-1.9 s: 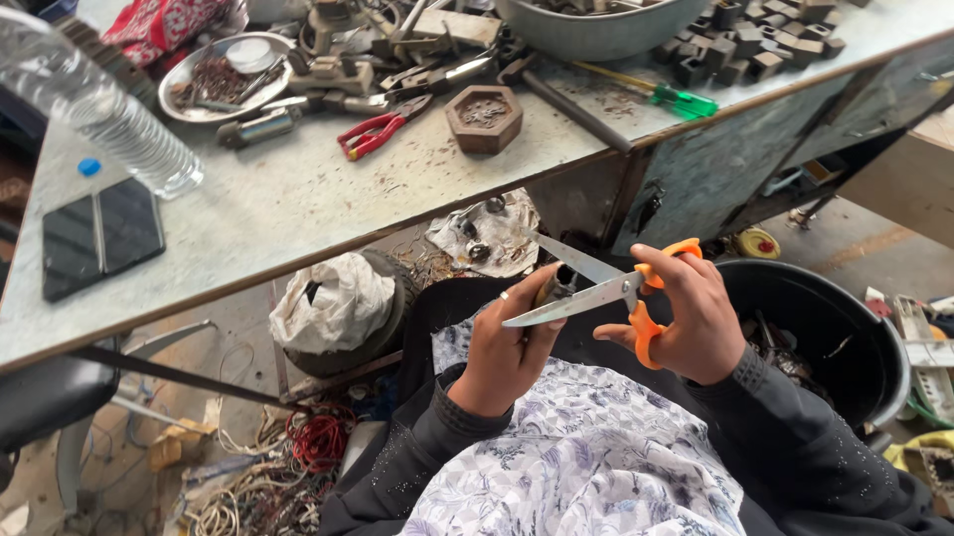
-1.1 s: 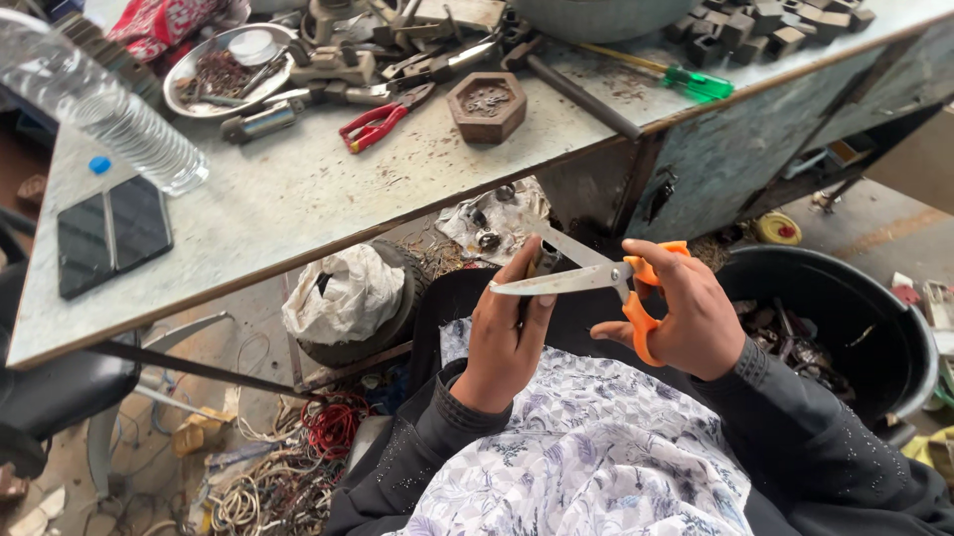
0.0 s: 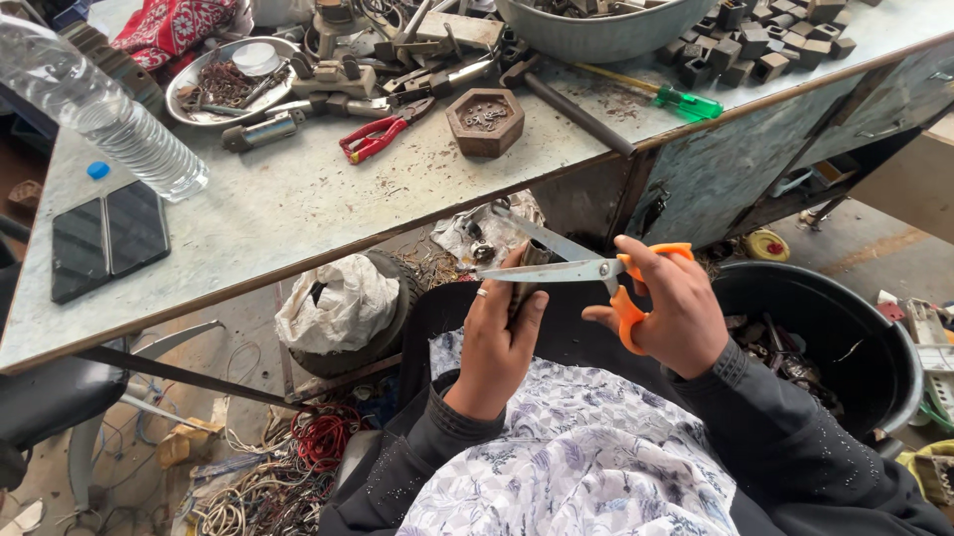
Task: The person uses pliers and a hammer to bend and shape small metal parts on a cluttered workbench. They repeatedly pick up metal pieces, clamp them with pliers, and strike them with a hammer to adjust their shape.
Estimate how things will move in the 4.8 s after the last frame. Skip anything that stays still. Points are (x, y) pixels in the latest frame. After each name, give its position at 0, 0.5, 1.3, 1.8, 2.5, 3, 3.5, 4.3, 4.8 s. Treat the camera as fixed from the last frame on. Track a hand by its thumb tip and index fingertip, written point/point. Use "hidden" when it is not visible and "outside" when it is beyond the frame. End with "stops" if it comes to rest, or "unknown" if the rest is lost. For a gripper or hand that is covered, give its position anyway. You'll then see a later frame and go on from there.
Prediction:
orange-handled scissors: (607, 271) (621, 266) (618, 277) (622, 275) (604, 284) (592, 281) (578, 280) (620, 285) (639, 274)
dark square metal tube with mounting plate: (523, 286) (527, 276) (542, 304) (538, 333) (511, 335) (497, 331) (562, 351) (537, 338) (539, 336)
left hand: (541, 295)/(521, 251) (531, 292)/(531, 257) (557, 301)/(559, 283) (522, 291)/(569, 319) (507, 291)/(532, 334) (496, 288)/(515, 325) (562, 326)/(582, 364) (533, 293)/(557, 335) (514, 302)/(563, 331)
right hand: (588, 319)/(620, 235) (603, 333)/(621, 257) (603, 320)/(630, 246) (605, 345)/(638, 246) (598, 335)/(614, 260) (586, 329)/(601, 261) (599, 308)/(592, 262) (617, 324)/(638, 264) (620, 347)/(654, 246)

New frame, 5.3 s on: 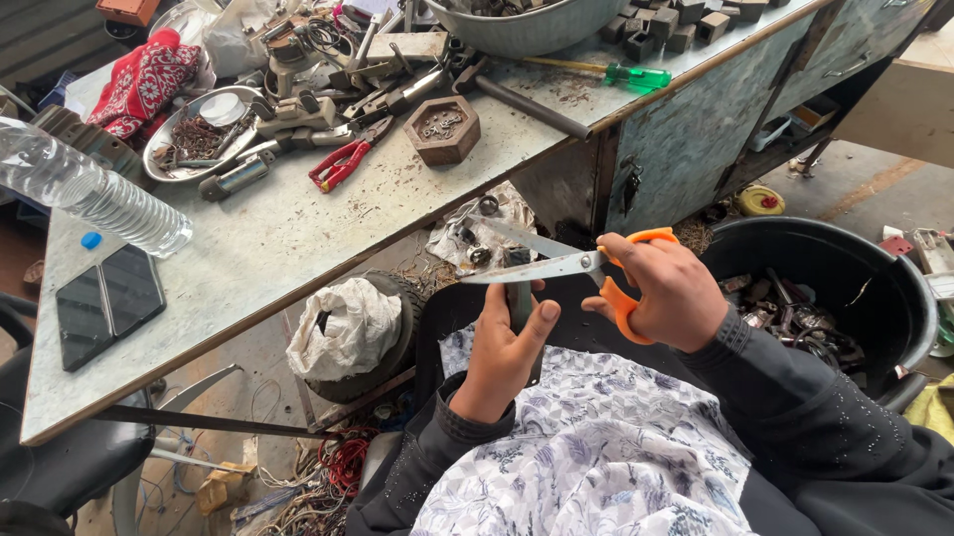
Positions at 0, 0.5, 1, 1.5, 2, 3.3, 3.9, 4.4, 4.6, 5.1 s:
orange-handled scissors: (590, 262) (578, 274) (596, 266) (580, 270) (564, 279) (565, 293) (610, 259) (608, 179) (594, 111) (559, 76)
dark square metal tube with mounting plate: (520, 302) (531, 301) (521, 308) (503, 288) (484, 291) (473, 307) (474, 308) (385, 275) (364, 267) (375, 259)
left hand: (553, 306)/(537, 288) (560, 312)/(550, 300) (559, 327)/(546, 294) (515, 303)/(521, 281) (492, 304)/(483, 269) (480, 321)/(474, 286) (496, 320)/(490, 281) (372, 274)/(377, 242) (346, 266)/(358, 235) (360, 250)/(363, 232)
right hand: (587, 308)/(602, 239) (579, 314)/(587, 264) (591, 321)/(604, 237) (579, 327)/(581, 257) (581, 359)/(558, 255) (589, 369)/(561, 275) (610, 314)/(606, 257) (635, 215)/(628, 178) (622, 140)/(633, 106) (524, 191)/(514, 165)

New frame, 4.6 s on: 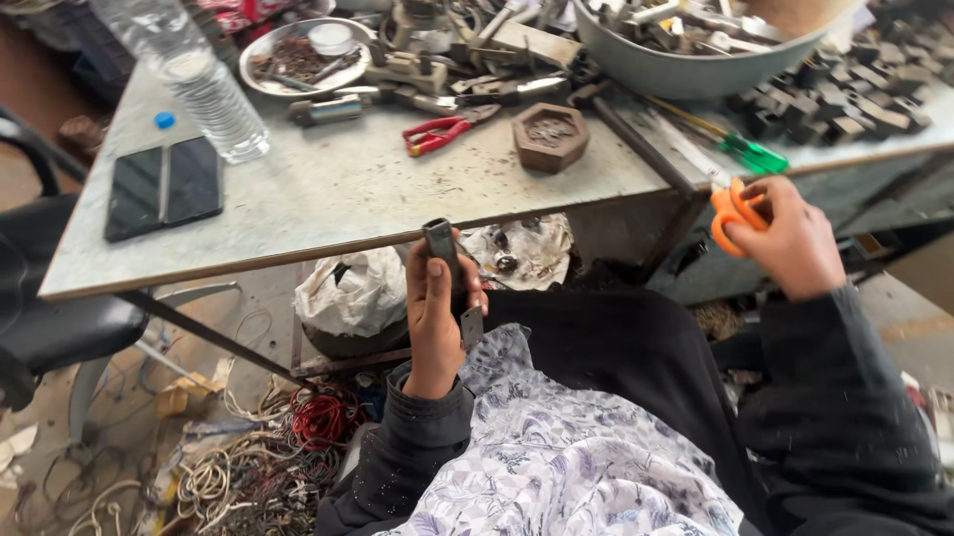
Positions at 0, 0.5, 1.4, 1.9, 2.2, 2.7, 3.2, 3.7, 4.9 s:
orange-handled scissors: (718, 189) (699, 147) stops
shiny silver square metal tube: (414, 100) (414, 100) (402, 83) (397, 75) (429, 66) (507, 107) (509, 122) (517, 125) (553, 105)
dark square end cap: hidden hidden hidden hidden (453, 99) (541, 113) (543, 121) (553, 133) (587, 126)
left hand: (436, 265)/(452, 235) (440, 244)/(446, 226) (449, 72)/(447, 59) (420, 121)/(419, 104) (433, 68)/(423, 52) (507, 122)/(498, 94) (519, 140)/(498, 118) (520, 144)/(519, 113) (458, 151)/(426, 130)
right hand: (732, 227)/(755, 197) (615, 240)/(613, 210) outside (566, 152)/(578, 123) (571, 150)/(581, 125) (550, 164)/(576, 115) (553, 162)/(571, 130) (556, 158)/(569, 114) (591, 122)/(587, 114)

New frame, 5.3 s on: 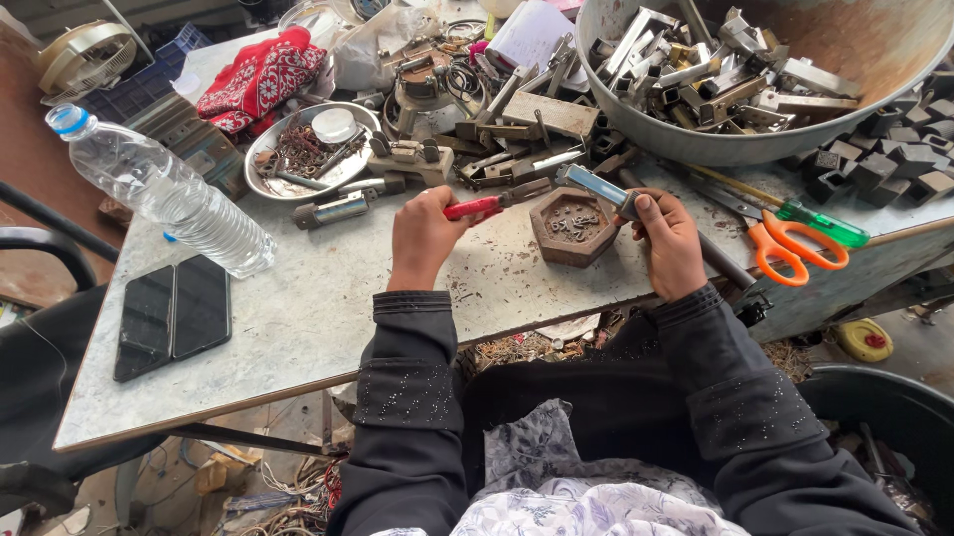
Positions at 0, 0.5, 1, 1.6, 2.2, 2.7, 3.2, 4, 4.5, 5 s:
shiny silver square metal tube: (595, 185) (596, 190) (598, 200) (600, 206) (581, 215) (567, 210) (557, 219) stops
dark square end cap: (634, 204) (634, 205) (640, 206) (643, 209) (623, 207) (604, 202) (593, 211) stops
red-handled pliers: (489, 204) (503, 209) (506, 218) (505, 221) (492, 230) (480, 242) (483, 262) (485, 285) (479, 285) (487, 281)
claw hammer: (698, 238) (698, 238) (698, 238) (698, 238) (698, 238) (662, 237) (681, 271) (804, 419) outside (881, 327)
left hand: (475, 215)/(451, 214) (490, 219)/(467, 215) (500, 225)/(472, 220) (504, 233)/(488, 216) (490, 233)/(483, 227) (480, 229)/(470, 222) (471, 245)/(462, 235) (475, 256)/(464, 255) stops
right hand: (645, 198)/(626, 196) (651, 196)/(633, 197) (663, 193)/(639, 196) (663, 193)/(638, 198) (645, 202)/(634, 182) (714, 274)/(721, 247) (697, 294)/(706, 248) (697, 310)/(718, 258) (927, 288)/(906, 273) (822, 318)/(809, 301)

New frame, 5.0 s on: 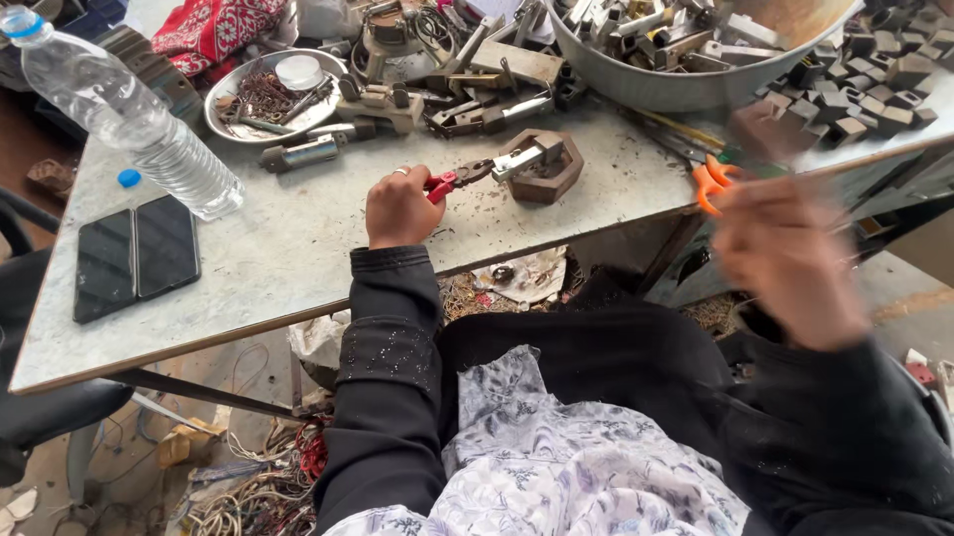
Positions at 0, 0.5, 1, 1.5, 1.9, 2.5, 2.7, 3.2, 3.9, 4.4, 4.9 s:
shiny silver square metal tube: (517, 161) (515, 162) (518, 149) (524, 152) (527, 169) (528, 163) (527, 166) (526, 165) (525, 147) (510, 136) (493, 151)
dark square end cap: (549, 146) (546, 146) (549, 135) (557, 132) (561, 162) (561, 157) (557, 158) (553, 154) (554, 137) (539, 131) (528, 138)
red-handled pliers: (452, 180) (449, 182) (452, 170) (460, 159) (472, 155) (477, 144) (480, 146) (479, 147) (458, 147) (447, 162) (433, 181)
claw hammer: (768, 149) (603, 152) (587, 171) (644, 211) outside (721, 158) (631, 122) (630, 119) (633, 197) (702, 107) (617, 144)
left hand: (439, 186)/(426, 185) (439, 186)/(424, 183) (445, 177)/(428, 178) (427, 153)/(433, 143) (433, 129)/(440, 127) (436, 114)/(441, 117) (439, 107)/(443, 112) (435, 107)/(442, 110) (429, 143)/(425, 145) (430, 193)/(419, 177) (416, 201)/(408, 193)
right hand: (743, 220)/(734, 208) (637, 253)/(630, 209) (616, 249)/(609, 202) (657, 273)/(656, 235) (760, 219)/(777, 193) (700, 177)/(734, 130) (664, 201)/(661, 152) (692, 190)/(668, 159) (640, 256)/(653, 209) (667, 236)/(697, 175) (638, 244)/(651, 188)

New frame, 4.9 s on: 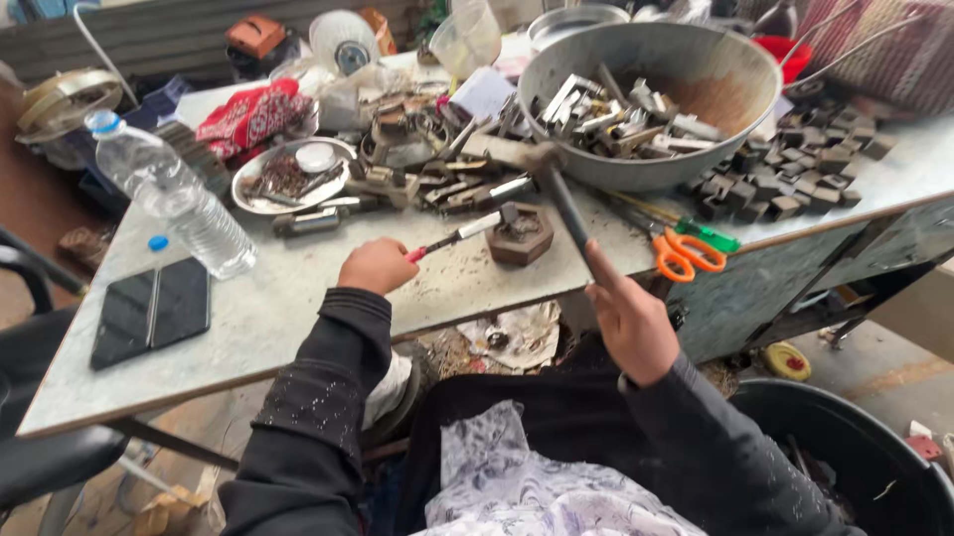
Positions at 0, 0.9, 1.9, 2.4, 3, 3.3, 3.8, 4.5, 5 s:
shiny silver square metal tube: (479, 225) (477, 239) (579, 448) (589, 499) (580, 454) (563, 437) (545, 464) (531, 426) (542, 429)
dark square end cap: (508, 214) (514, 228) (653, 469) (658, 513) (686, 508) (664, 503) (707, 382) hidden hidden
red-handled pliers: (426, 250) (418, 262) (500, 426) (512, 448) (527, 477) (516, 466) (495, 484) (497, 474) (506, 479)
claw hammer: (569, 216) (573, 213) (598, 238) stops
left hand: (411, 266)/(405, 261) (399, 271)/(393, 272) (494, 424)/(495, 409) (528, 465)/(525, 452) (549, 488)/(543, 477) (540, 482)/(530, 477) (518, 488)/(509, 480) (525, 476)/(521, 468) (529, 487)/(531, 474)
right hand: (597, 299)/(601, 250) (590, 279)/(591, 237) (623, 505)/(603, 438) (643, 530)/(623, 497) (675, 528)/(678, 494) (646, 524)/(664, 503) (690, 393)/(712, 375) (570, 447)/(542, 398) (562, 430)/(553, 417)

